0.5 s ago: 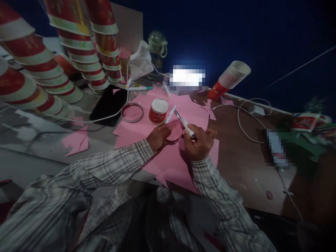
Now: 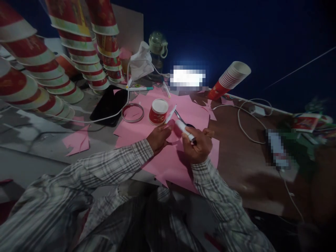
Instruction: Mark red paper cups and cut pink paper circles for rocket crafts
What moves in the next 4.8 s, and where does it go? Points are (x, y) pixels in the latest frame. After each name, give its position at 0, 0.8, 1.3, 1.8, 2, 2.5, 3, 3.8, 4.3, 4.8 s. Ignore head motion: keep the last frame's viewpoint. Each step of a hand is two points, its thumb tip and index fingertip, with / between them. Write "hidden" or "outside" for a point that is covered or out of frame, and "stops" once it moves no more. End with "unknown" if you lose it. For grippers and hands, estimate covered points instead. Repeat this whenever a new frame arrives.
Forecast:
white glue stick: (186, 132) (201, 122) (188, 120) (197, 118) (189, 131) (196, 122) (192, 122) (175, 132) (172, 134) (184, 133)
left hand: (177, 127)/(177, 125) (177, 129)/(177, 127) (177, 132)/(180, 128) (178, 128)/(179, 129) (175, 126)/(174, 126) (175, 128)/(178, 124) (181, 136)/(183, 126) (178, 127)/(178, 125) (177, 126)/(174, 127) (174, 126)/(175, 123)
right hand: (182, 132)/(181, 128) (198, 126)/(202, 118) (185, 128)/(190, 118) (194, 127)/(198, 117) (187, 134)/(189, 127) (195, 127)/(198, 119) (186, 128)/(192, 119) (174, 135)/(172, 131) (171, 138)/(169, 134) (181, 134)/(181, 130)

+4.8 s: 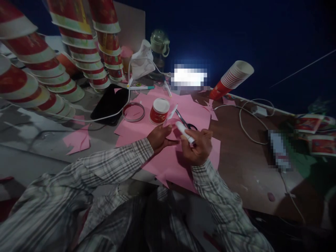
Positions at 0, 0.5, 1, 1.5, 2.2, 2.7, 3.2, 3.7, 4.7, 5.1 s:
white glue stick: (185, 133) (176, 134) (176, 132) (192, 120) (200, 119) (181, 132) (186, 136) (190, 137) (210, 119) (204, 114)
left hand: (176, 126)/(176, 122) (179, 126)/(177, 126) (179, 127)/(178, 126) (174, 126)/(179, 123) (179, 129)/(180, 126) (178, 128)/(178, 124) (176, 125)/(173, 123) (175, 125)/(173, 124) (179, 127)/(180, 125) (182, 133)/(183, 129)
right hand: (182, 134)/(183, 130) (174, 135)/(173, 132) (175, 135)/(174, 130) (184, 128)/(193, 117) (194, 129)/(198, 119) (180, 134)/(179, 130) (183, 137)/(182, 132) (186, 137)/(185, 133) (223, 120)/(214, 120) (203, 119)/(206, 117)

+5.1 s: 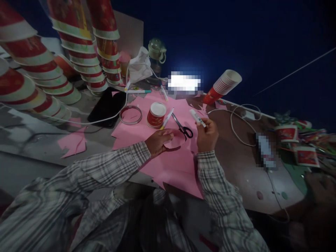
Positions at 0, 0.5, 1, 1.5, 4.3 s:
white glue stick: (198, 118) (190, 120) stops
pink paper cone: (173, 140) (172, 142) (180, 138) (180, 95) (159, 108)
left hand: (177, 136)/(179, 132) (178, 146)/(183, 137) (181, 150)/(184, 133) (165, 118)/(149, 92) (168, 123)/(162, 111)
right hand: (198, 123)/(200, 121) (196, 123)/(193, 123) (188, 128)/(188, 132) (178, 88)/(178, 92) (196, 120)/(189, 117)

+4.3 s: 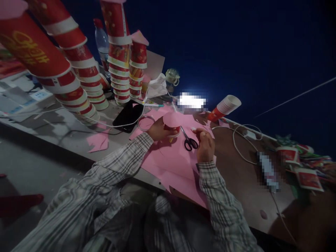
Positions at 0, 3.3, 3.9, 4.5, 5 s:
pink paper cone: (172, 120) outside outside hidden hidden
red paper cup: (170, 130) outside (118, 18) stops
left hand: (178, 133)/(173, 123) (139, 14)/(149, 36) (173, 132)/(177, 121) (172, 125)/(177, 122) (172, 125)/(175, 124)
right hand: (202, 132)/(196, 130) (193, 139)/(189, 137) (201, 137)/(195, 141) (194, 133)/(196, 132) (192, 131)/(188, 130)

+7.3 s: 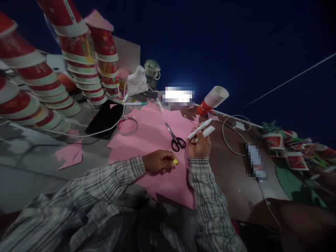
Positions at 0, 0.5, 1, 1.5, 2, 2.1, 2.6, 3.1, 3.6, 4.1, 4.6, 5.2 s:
white glue stick: hidden (185, 137) (176, 140) (174, 140) (176, 140) (176, 141) (172, 140) (181, 134) (181, 134) (191, 131) (179, 134) (166, 136)
white marker pen: hidden (177, 138) (169, 141) (167, 142) (169, 143) (168, 142) (166, 141) (156, 142) (158, 138) (159, 137) (159, 141) hidden
yellow marker cap: (175, 162) (159, 129) (157, 129) (157, 131) (158, 133) (158, 134) (156, 131) (153, 123) (154, 123) (153, 122) (150, 127) (149, 128)
left hand: (179, 164)/(174, 162) (161, 129)/(157, 126) (159, 127)/(157, 125) (164, 134)/(162, 133) (166, 135)/(163, 136) (166, 136)/(163, 137) (164, 135)/(160, 132) (159, 126)/(154, 120) (156, 128)/(155, 117) (156, 127)/(154, 116) (155, 127)/(157, 118) (169, 139)/(168, 137)

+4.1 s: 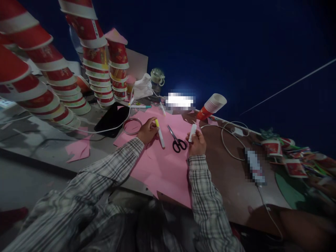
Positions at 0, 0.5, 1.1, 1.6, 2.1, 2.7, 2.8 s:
white glue stick: (192, 133) (181, 134) (168, 136) (165, 135) (166, 136) stops
left hand: (159, 128)/(158, 118) (159, 128)/(160, 119) (171, 138)/(170, 137) (167, 131)/(166, 132) (170, 134)/(167, 134) stops
right hand: (192, 132)/(193, 130) (180, 135)/(181, 133) (167, 141)/(171, 138) (167, 140)/(163, 147) (166, 143)/(168, 145) stops

